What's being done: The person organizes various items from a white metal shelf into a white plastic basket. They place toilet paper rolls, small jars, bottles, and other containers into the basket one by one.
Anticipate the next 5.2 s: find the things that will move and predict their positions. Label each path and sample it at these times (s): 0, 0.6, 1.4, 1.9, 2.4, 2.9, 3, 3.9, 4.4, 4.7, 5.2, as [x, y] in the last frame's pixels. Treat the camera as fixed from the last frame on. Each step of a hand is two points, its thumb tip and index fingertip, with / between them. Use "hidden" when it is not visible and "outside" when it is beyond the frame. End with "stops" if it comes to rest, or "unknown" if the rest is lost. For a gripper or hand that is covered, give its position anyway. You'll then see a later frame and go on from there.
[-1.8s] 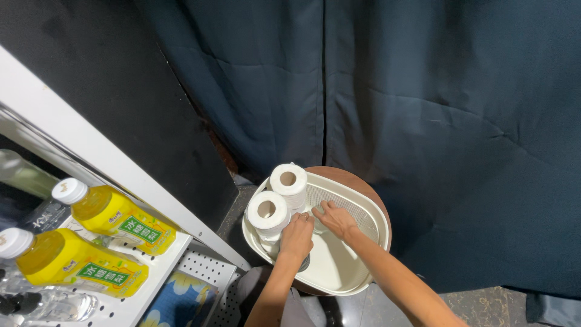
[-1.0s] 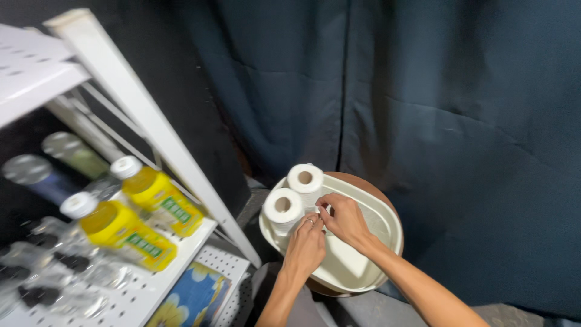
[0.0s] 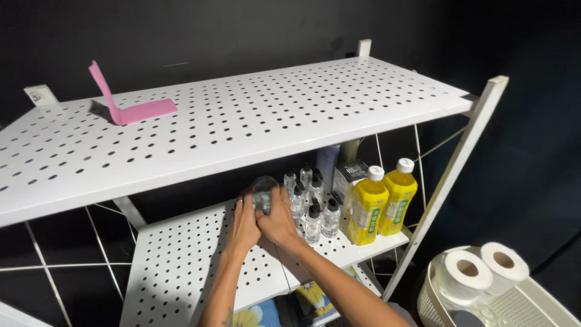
round clear glass jar: [263, 193] [253, 206] [468, 295] outside outside outside outside [510, 316] stops
clear bottle with black pump: [313, 224] [313, 224] [313, 224] [313, 224] [313, 224] [313, 224] [313, 224] [313, 224] [313, 224] [303, 221] [342, 244]
left hand: [256, 215]/[253, 186] [253, 220]/[242, 192] [453, 315]/[451, 272] outside/[520, 311] outside/[493, 312] outside/[495, 310] outside/[497, 311] [453, 299]/[468, 285] [307, 240]/[300, 223] [302, 231]/[291, 210] [343, 257]/[333, 242]
right hand: [258, 212]/[272, 183] [252, 219]/[261, 193] [464, 317]/[465, 279] outside/[530, 305] outside/[502, 308] outside/[506, 314] outside/[507, 315] [469, 279]/[464, 271] [324, 249]/[323, 226] [313, 235]/[311, 212] [341, 253]/[348, 243]

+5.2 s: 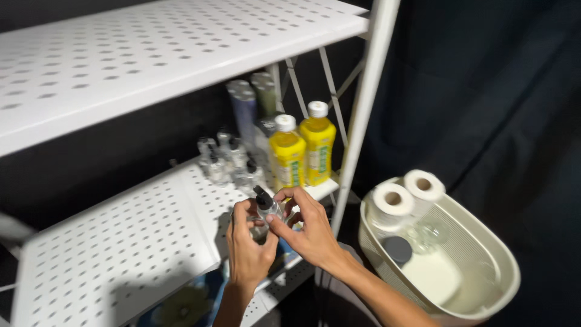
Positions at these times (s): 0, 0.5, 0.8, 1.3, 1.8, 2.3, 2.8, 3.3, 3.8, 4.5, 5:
clear bottle with black pump: [267, 208] [414, 244] [425, 261] [419, 265] [422, 266] [420, 259] [418, 251] stops
clear bottle with black pump: [253, 176] [253, 176] [253, 176] [253, 176] [253, 176] [253, 176] [253, 176] [245, 178] [309, 216] [447, 253] [429, 261]
left hand: [273, 220]/[262, 207] [403, 253]/[404, 236] [423, 256]/[427, 251] [410, 261]/[408, 265] [418, 259]/[415, 262] [360, 230]/[363, 232] [254, 202]/[239, 184] [246, 192]/[232, 176] [301, 233]/[299, 211] [444, 249]/[442, 247] [418, 251]/[418, 253]
right hand: [269, 217]/[276, 205] [411, 257]/[413, 236] [423, 275]/[423, 261] [415, 272]/[416, 263] [418, 275]/[419, 257] [399, 232]/[392, 227] [265, 215]/[266, 169] [250, 188]/[252, 162] [307, 229]/[310, 201] [445, 264]/[446, 248] [422, 267]/[424, 265]

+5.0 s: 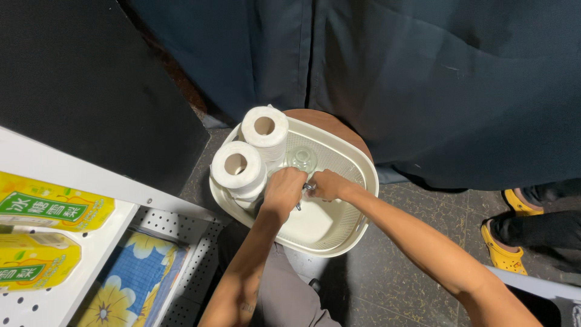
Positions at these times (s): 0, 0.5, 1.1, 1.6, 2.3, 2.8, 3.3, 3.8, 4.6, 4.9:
clear bottle with black pump: [309, 188] [306, 187] [292, 182] stops
clear bottle with black pump: outside outside outside outside outside [256, 263] [309, 220] [304, 223] [288, 225] [280, 226]
left hand: [295, 187]/[296, 188] [294, 194]/[299, 183] outside/[33, 306] outside outside [247, 276]/[246, 247] [302, 219]/[299, 220] [298, 222]/[298, 220] [119, 269]/[137, 257] outside
right hand: [307, 193]/[310, 187] [322, 201]/[321, 194] outside outside outside [265, 270]/[252, 243] [310, 229]/[308, 221] [307, 230]/[312, 227] [132, 311]/[166, 300] outside

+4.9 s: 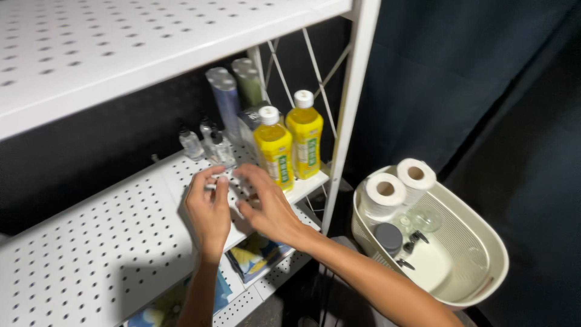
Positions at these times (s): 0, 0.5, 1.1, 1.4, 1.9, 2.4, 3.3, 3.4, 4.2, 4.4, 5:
clear bottle with black pump: [222, 150] [218, 153] [273, 208] [385, 244] [425, 262] [401, 272] [409, 261] stops
left hand: [221, 179]/[222, 169] [218, 159]/[210, 149] [283, 222]/[273, 202] [379, 256]/[378, 235] [430, 266]/[436, 253] [398, 268]/[396, 266] [382, 247]/[389, 249] [371, 249]/[375, 248] [377, 261]/[382, 262] [360, 249]/[365, 252] [188, 168]/[182, 155]
right hand: [240, 204]/[235, 172] [216, 161]/[222, 138] [276, 223]/[281, 195] [381, 257]/[384, 231] [434, 281]/[426, 261] [401, 280]/[402, 280] [405, 237]/[401, 246] [404, 237]/[397, 241] [415, 266]/[424, 267] [368, 253]/[372, 257] [203, 170]/[201, 150]

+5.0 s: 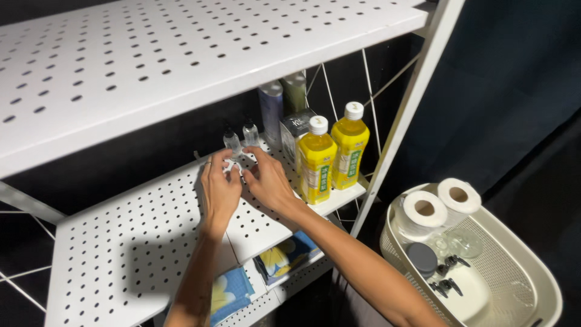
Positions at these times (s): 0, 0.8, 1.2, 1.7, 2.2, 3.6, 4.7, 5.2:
clear bottle with black pump: [232, 143] [241, 166] [344, 232] [462, 280] [463, 288] [460, 280] stops
clear bottle with black pump: [251, 134] [251, 134] [251, 134] [251, 134] [251, 134] [251, 134] [254, 158] [358, 256]
left hand: [233, 168]/[229, 155] [246, 176]/[238, 158] [337, 243]/[343, 222] [458, 281]/[469, 266] [456, 287]/[448, 287] [280, 195]/[283, 189] [253, 163]/[249, 153] [352, 265]/[353, 243]
right hand: [247, 171]/[246, 152] [242, 174]/[248, 155] [344, 245]/[346, 220] [462, 294]/[460, 276] [453, 297]/[454, 291] [283, 209]/[276, 174] [255, 165]/[258, 152] [354, 266]/[352, 240]

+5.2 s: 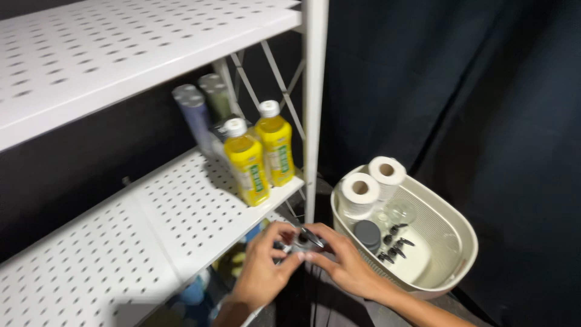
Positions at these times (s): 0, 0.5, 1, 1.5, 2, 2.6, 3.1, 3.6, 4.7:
clear bottle with black pump: [304, 243] [408, 257] [404, 275] [398, 277] hidden hidden hidden hidden hidden
yellow drink bottle: [246, 165] [246, 165] [246, 165] [246, 165] [246, 165] [246, 165] [248, 156] [266, 163] [440, 214]
left hand: [302, 254]/[300, 233] [402, 259]/[409, 253] [388, 278]/[400, 276] [374, 271]/[377, 277] [396, 268]/[394, 268] [305, 218]/[311, 222] [254, 169]/[227, 151] [276, 178]/[242, 159] [428, 226]/[434, 198]
right hand: [303, 254]/[298, 230] [406, 270]/[395, 255] [406, 285]/[406, 283] [405, 291]/[387, 280] [410, 263]/[401, 256] [313, 207]/[301, 206] [238, 133]/[229, 115] [260, 145]/[248, 120] [432, 227]/[438, 196]

